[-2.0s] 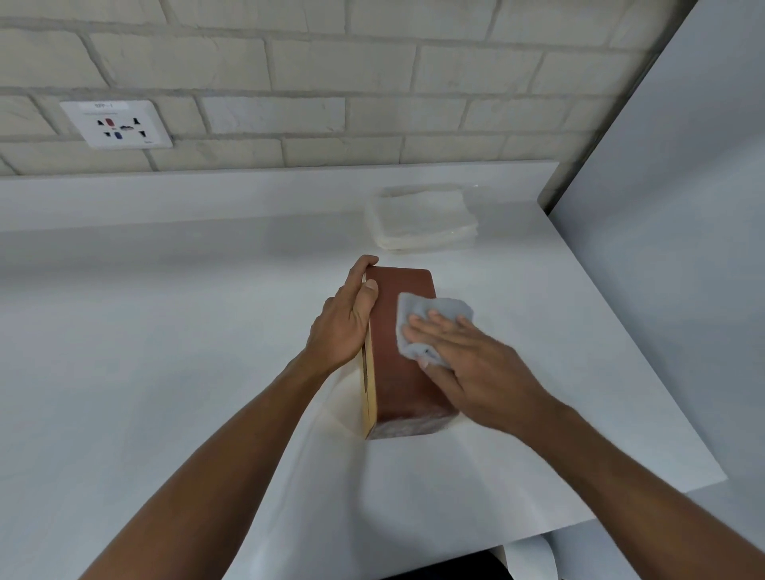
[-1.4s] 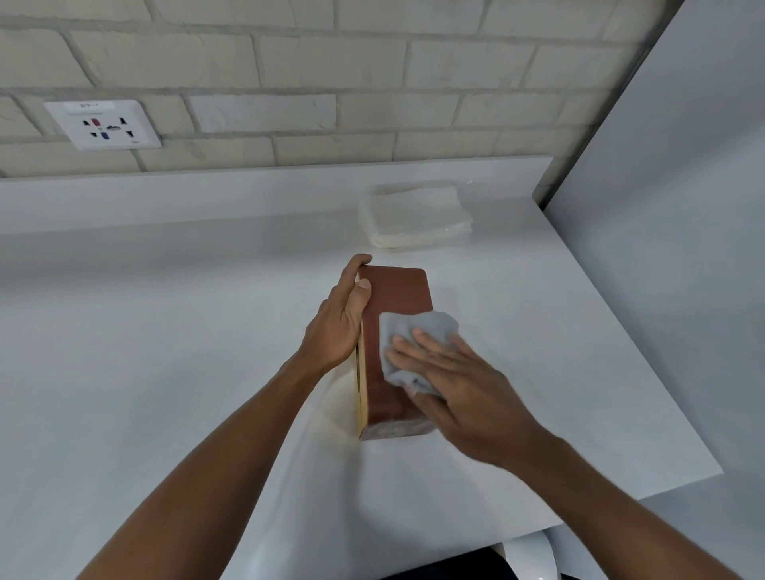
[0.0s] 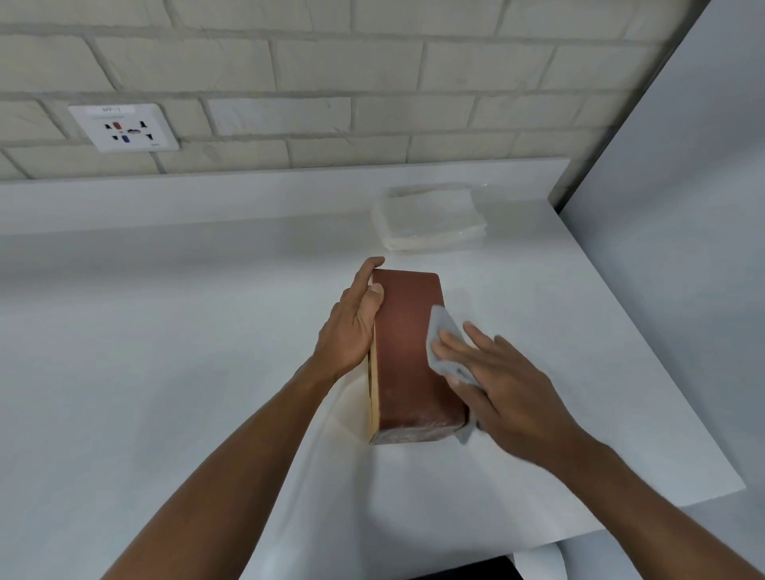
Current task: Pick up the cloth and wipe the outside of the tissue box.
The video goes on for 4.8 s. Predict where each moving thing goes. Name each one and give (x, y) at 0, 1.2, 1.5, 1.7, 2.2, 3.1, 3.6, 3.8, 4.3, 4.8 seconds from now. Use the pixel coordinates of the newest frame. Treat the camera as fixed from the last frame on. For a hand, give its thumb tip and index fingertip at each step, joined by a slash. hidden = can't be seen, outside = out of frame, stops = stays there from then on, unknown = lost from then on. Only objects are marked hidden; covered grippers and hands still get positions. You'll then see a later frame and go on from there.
grey cloth: (447, 353) (426, 289) (455, 416) (432, 370) (419, 392) (433, 395) (432, 405) (420, 410) (440, 414) (450, 415)
left hand: (378, 282)/(387, 260) (379, 282)/(385, 256) (376, 284)/(384, 257) (377, 283)/(386, 258) (376, 282)/(386, 257) (388, 333)/(385, 278) (385, 339)/(387, 279) (386, 337)/(383, 277) (383, 339)/(380, 276) (384, 335)/(376, 277)
right hand: (455, 376)/(432, 344) (427, 312)/(420, 281) (460, 441)/(439, 394) (418, 408)/(404, 368) (408, 444)/(384, 397) (437, 435)/(417, 391) (430, 446)/(414, 401) (406, 457)/(384, 413) (454, 449)/(427, 409) (466, 446)/(440, 406)

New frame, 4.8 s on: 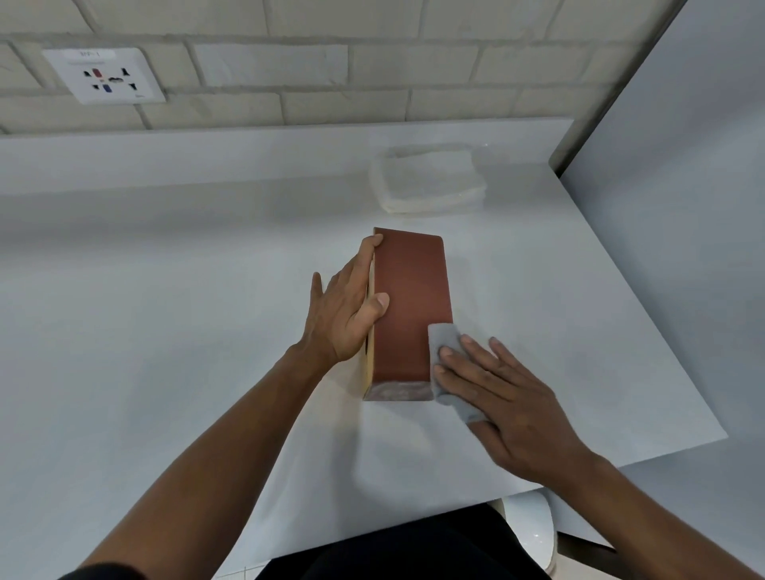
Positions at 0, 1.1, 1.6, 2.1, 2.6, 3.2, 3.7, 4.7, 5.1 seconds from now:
brown tissue box with wooden lid: (409, 313) (410, 317) (413, 307) (423, 297) (425, 262) (415, 252) (416, 252) (411, 262) (411, 259)
grey cloth: (451, 366) (422, 268) (488, 301) (485, 300) (486, 272) (497, 186) (442, 188) (419, 187) (450, 201)
left hand: (384, 291)/(375, 234) (384, 286)/(373, 232) (386, 349)/(363, 254) (412, 273)/(386, 205) (391, 169)/(381, 156) (417, 265)/(366, 162) (420, 265)/(383, 167) (417, 268)/(384, 176) (412, 269)/(379, 174)
right hand: (465, 394)/(440, 359) (409, 295)/(389, 270) (500, 291)/(483, 267) (490, 279)/(463, 266) (493, 238)/(461, 237) (523, 151)/(493, 149) (432, 182)/(414, 167) (399, 209)/(385, 182) (447, 200)/(427, 188)

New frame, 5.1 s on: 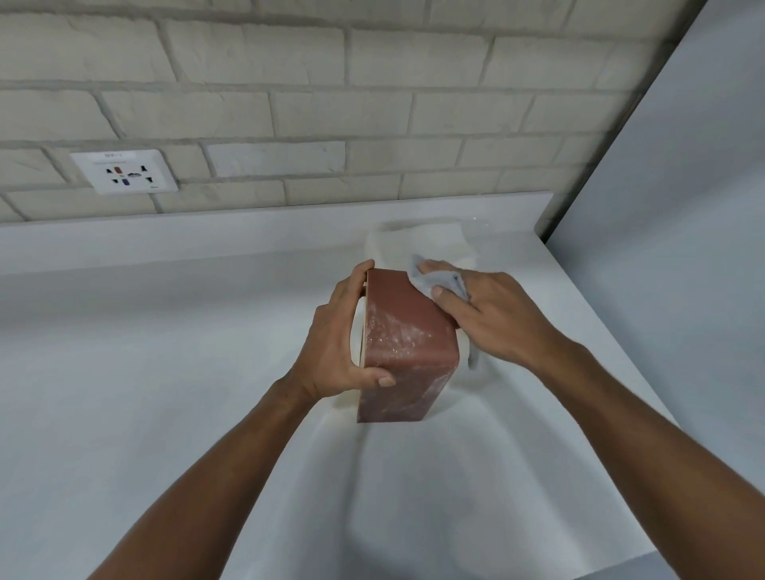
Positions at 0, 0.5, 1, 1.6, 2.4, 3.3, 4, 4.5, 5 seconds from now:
grey cloth: (442, 287) (457, 293) (453, 285) (401, 280) (418, 274) (425, 284) (433, 289) (409, 277) (410, 282)
right hand: (439, 287)/(420, 274) (450, 279)/(436, 266) (450, 279)/(440, 289) (394, 299)/(376, 270) (408, 270)/(404, 249) (416, 292)/(401, 269) (428, 293)/(410, 269) (402, 274)/(384, 259) (383, 263)/(416, 274)

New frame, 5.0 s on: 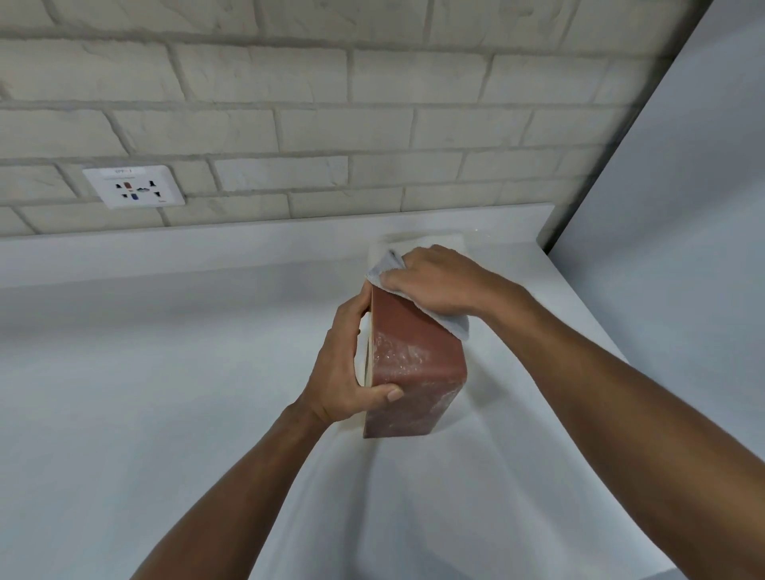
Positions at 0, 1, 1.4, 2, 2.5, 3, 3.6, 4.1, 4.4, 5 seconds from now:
grey cloth: (412, 294) (465, 329) (469, 342) (472, 382) (444, 305) (410, 307) (412, 304) (412, 324) (415, 329) (418, 339)
left hand: (413, 366)/(377, 288) (417, 383)/(379, 274) (418, 379)/(381, 280) (420, 377)/(381, 277) (420, 377)/(380, 275) (420, 377)/(399, 286) (418, 375)/(397, 280) (421, 377)/(393, 272) (419, 376)/(389, 277) (419, 384)/(383, 275)
right hand: (385, 275)/(418, 285) (460, 339)/(437, 305) (465, 342)/(443, 306) (480, 389)/(448, 349) (445, 314)/(424, 288) (393, 341)/(365, 309) (400, 335)/(373, 303) (411, 359)/(380, 328) (413, 370)/(381, 336) (415, 384)/(382, 345)

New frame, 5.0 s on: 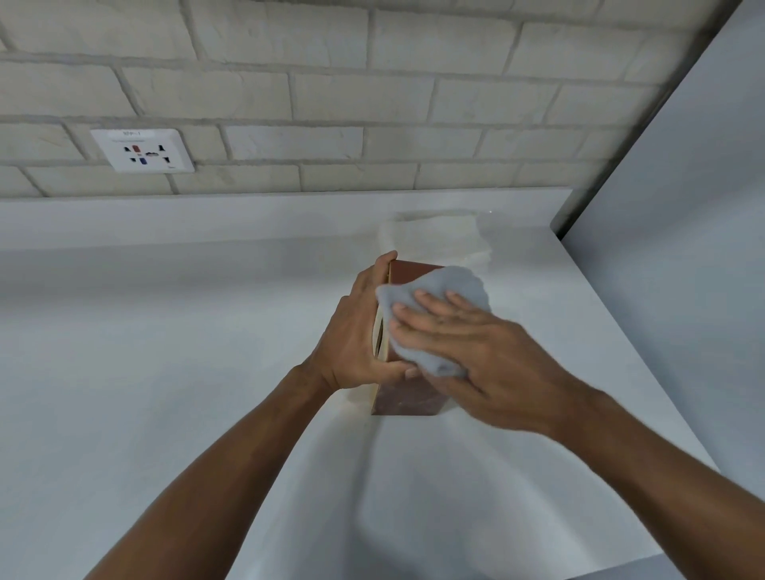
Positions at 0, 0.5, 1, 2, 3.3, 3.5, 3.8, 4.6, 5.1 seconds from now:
grey cloth: (432, 317) (433, 327) (432, 334) (449, 258) (507, 311) (491, 326) (482, 336) (464, 296) (430, 280)
left hand: (430, 362)/(397, 252) (421, 356)/(397, 253) (425, 358)/(398, 251) (433, 352)/(394, 246) (411, 256)/(402, 280) (397, 258)/(405, 289) (377, 261)/(398, 282) (377, 276)/(365, 258) (375, 278)/(371, 259)
right hand: (427, 361)/(394, 321) (440, 370)/(402, 335) (419, 382)/(385, 343) (441, 257)/(430, 269) (523, 295)/(502, 267) (499, 310)/(479, 285) (487, 317)/(468, 297) (472, 277)/(460, 258) (428, 279)/(418, 259)

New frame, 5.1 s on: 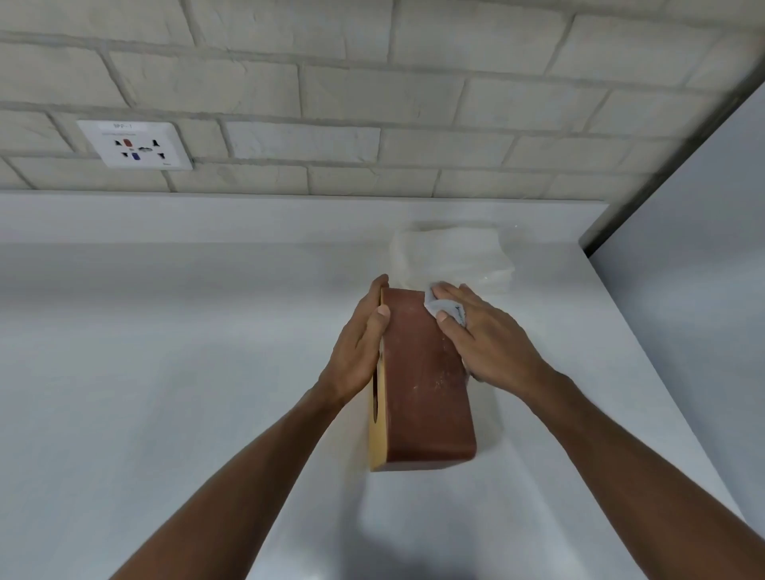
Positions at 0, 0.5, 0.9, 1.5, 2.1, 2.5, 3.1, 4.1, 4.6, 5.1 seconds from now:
grey cloth: (446, 310) (462, 314) (426, 304) (425, 305) (411, 305) (411, 306) (411, 305) (405, 307) (417, 296) (481, 346)
left hand: (383, 303)/(380, 277) (385, 303)/(385, 276) (383, 303)/(385, 278) (407, 349)/(378, 286) (407, 351)/(388, 285) (406, 348)/(393, 288) (396, 340)/(387, 294) (395, 340)/(387, 305) (397, 347)/(376, 288) (393, 349)/(375, 287)
right hand: (443, 309)/(433, 283) (453, 310)/(445, 284) (425, 307)/(409, 285) (422, 316)/(408, 283) (407, 307)/(391, 282) (399, 332)/(380, 299) (396, 328)/(377, 298) (392, 322)/(372, 297) (409, 297)/(412, 291) (464, 326)/(454, 306)

